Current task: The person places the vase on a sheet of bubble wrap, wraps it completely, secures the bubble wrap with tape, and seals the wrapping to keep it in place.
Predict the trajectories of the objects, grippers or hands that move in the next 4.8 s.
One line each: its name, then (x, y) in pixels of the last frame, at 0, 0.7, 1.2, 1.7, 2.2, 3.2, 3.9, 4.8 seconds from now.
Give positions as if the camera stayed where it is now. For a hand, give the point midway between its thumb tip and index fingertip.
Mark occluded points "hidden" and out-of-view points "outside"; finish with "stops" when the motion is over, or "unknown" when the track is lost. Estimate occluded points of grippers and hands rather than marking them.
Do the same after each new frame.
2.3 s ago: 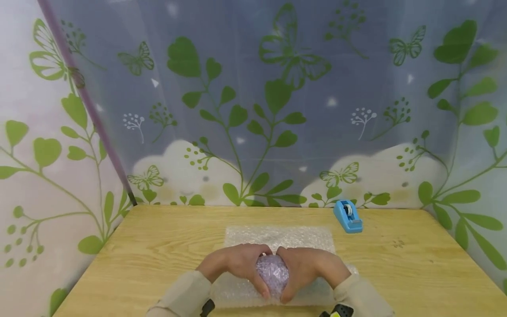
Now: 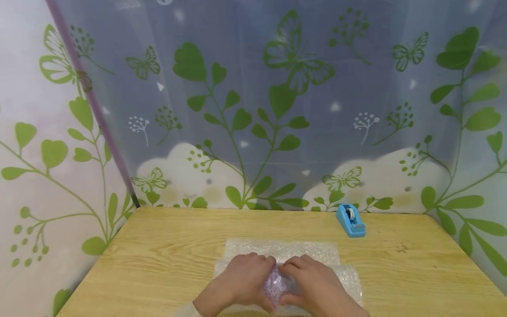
purple vase: (279, 285) (277, 283) (279, 283) (275, 280) (275, 273) (273, 267) (275, 275) (277, 277)
bubble wrap sheet: (285, 277) (286, 277) (285, 276) (282, 274) (283, 269) (284, 266) (282, 273) (277, 278)
left hand: (272, 286) (275, 281) (274, 280) (267, 276) (265, 272) (269, 260) (264, 274) (268, 278)
right hand: (278, 281) (284, 281) (284, 280) (278, 273) (277, 267) (278, 263) (277, 268) (279, 273)

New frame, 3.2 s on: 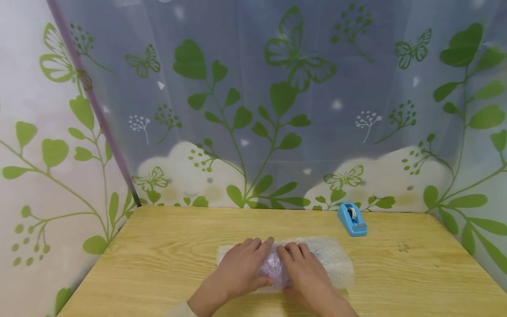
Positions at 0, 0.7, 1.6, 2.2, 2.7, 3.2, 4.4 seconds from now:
bubble wrap sheet: (285, 265) (283, 273) (279, 278) (280, 277) (286, 272) (283, 268) (281, 259)
left hand: (270, 260) (265, 273) (269, 277) (269, 273) (269, 264) (269, 254) (265, 254)

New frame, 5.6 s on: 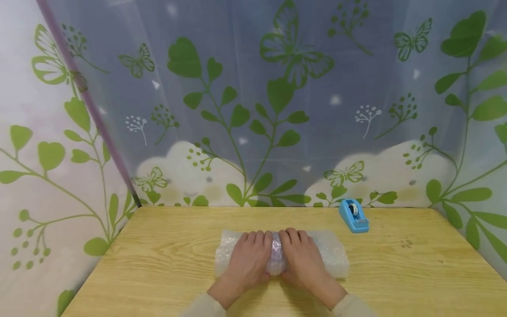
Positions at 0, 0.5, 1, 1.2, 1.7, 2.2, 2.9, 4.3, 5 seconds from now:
purple vase: (276, 253) (278, 272) (280, 271) (280, 272) (279, 274) (279, 267) (272, 267) (277, 273) (281, 263)
bubble wrap sheet: (281, 254) (284, 276) (282, 274) (282, 274) (281, 276) (280, 273) (280, 268) (282, 276) (281, 268)
left hand: (267, 249) (269, 272) (269, 266) (268, 264) (270, 268) (268, 265) (265, 260) (269, 269) (269, 264)
right hand: (279, 248) (280, 271) (279, 269) (279, 269) (279, 271) (278, 265) (272, 260) (280, 272) (280, 255)

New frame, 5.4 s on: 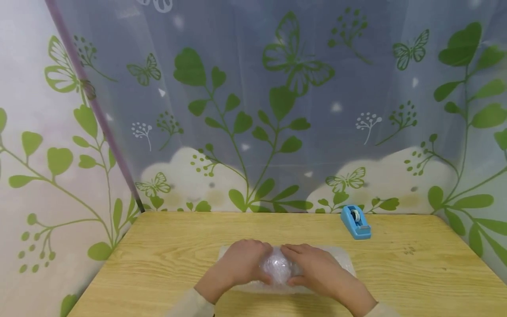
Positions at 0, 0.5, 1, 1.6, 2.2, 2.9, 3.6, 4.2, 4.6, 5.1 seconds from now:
left hand: (270, 265) (270, 256) (271, 253) (269, 258) (274, 254) (275, 254) (275, 248) stops
right hand: (283, 260) (278, 258) (277, 248) (274, 249) (276, 241) (277, 240) (279, 242) (284, 242) (343, 214) (358, 218)

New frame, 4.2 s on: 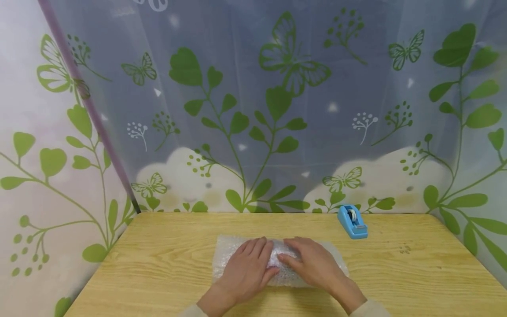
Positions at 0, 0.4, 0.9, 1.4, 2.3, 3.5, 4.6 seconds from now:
right hand: (281, 242) (340, 214) (355, 218) (352, 220) (354, 222) (354, 222) (357, 225)

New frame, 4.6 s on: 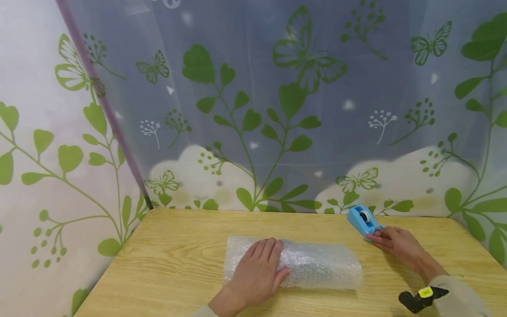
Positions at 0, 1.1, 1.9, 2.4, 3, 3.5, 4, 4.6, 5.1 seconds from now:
piece of clear tape: hidden hidden (375, 242) (369, 238) (310, 248) (288, 259) (290, 263) (290, 265) (292, 268)
left hand: (284, 251) (283, 251) (284, 249) (283, 249) (284, 249) (283, 251) (284, 251) (289, 250) (290, 262)
right hand: (371, 227) (372, 228) (374, 232) (363, 231) (311, 239) (287, 250) (288, 257) (291, 257) (294, 259)

